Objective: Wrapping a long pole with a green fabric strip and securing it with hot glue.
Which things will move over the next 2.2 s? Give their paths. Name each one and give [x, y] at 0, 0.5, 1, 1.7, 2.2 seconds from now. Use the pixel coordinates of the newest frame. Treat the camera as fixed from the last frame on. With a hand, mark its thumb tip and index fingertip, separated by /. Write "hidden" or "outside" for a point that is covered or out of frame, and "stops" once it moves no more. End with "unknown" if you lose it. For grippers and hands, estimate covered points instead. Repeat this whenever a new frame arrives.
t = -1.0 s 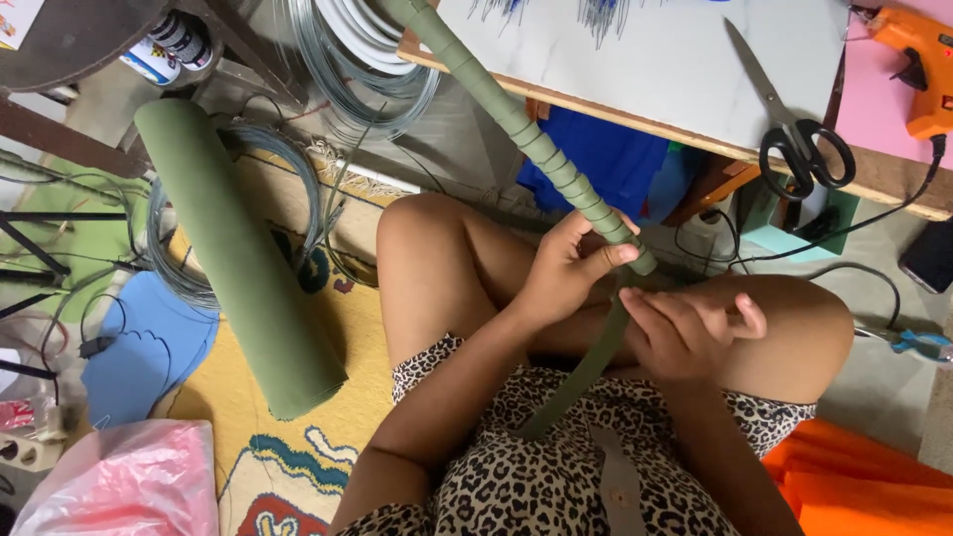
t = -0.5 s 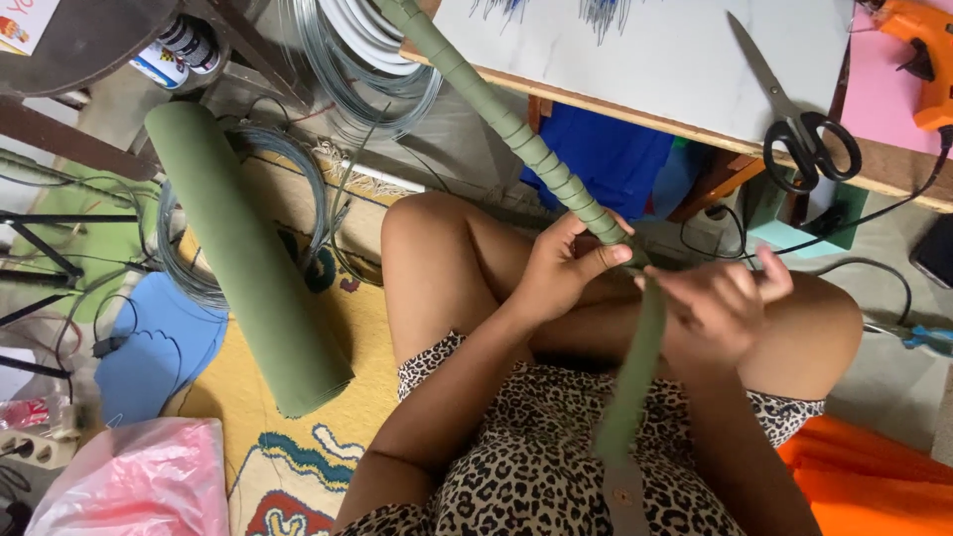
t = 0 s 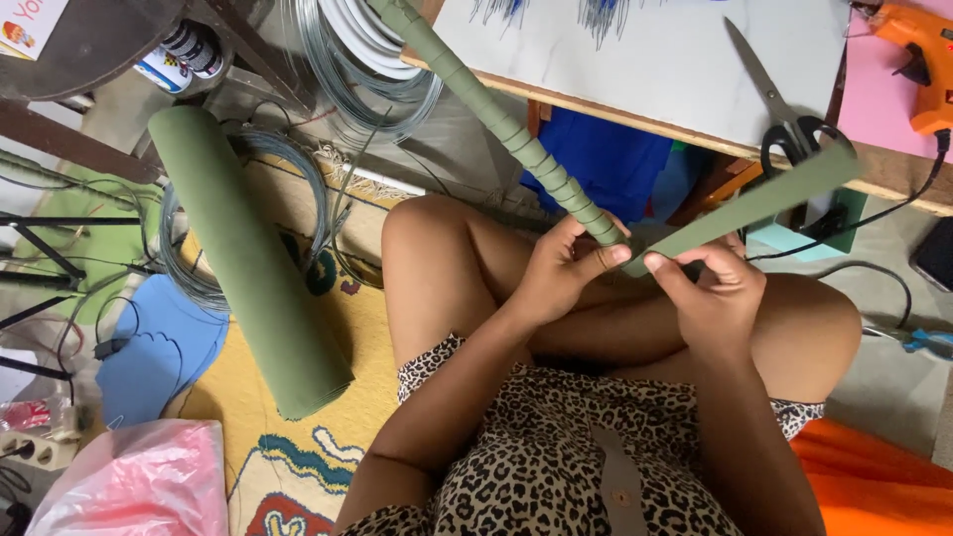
long green wrapped pole: [503, 130] [504, 131] [502, 132] [495, 136] [486, 142]
green fabric strip: [748, 207] [576, 381] [683, 373] [744, 195] [696, 192]
left hand: [625, 252]/[622, 229] [623, 255]/[628, 232] [625, 269]/[629, 244] [611, 256]/[616, 233] [612, 279]/[595, 237]
right hand: [647, 253]/[673, 259] [626, 298]/[609, 293] [653, 273]/[663, 267] [640, 256]/[658, 261] [632, 265]/[643, 268]

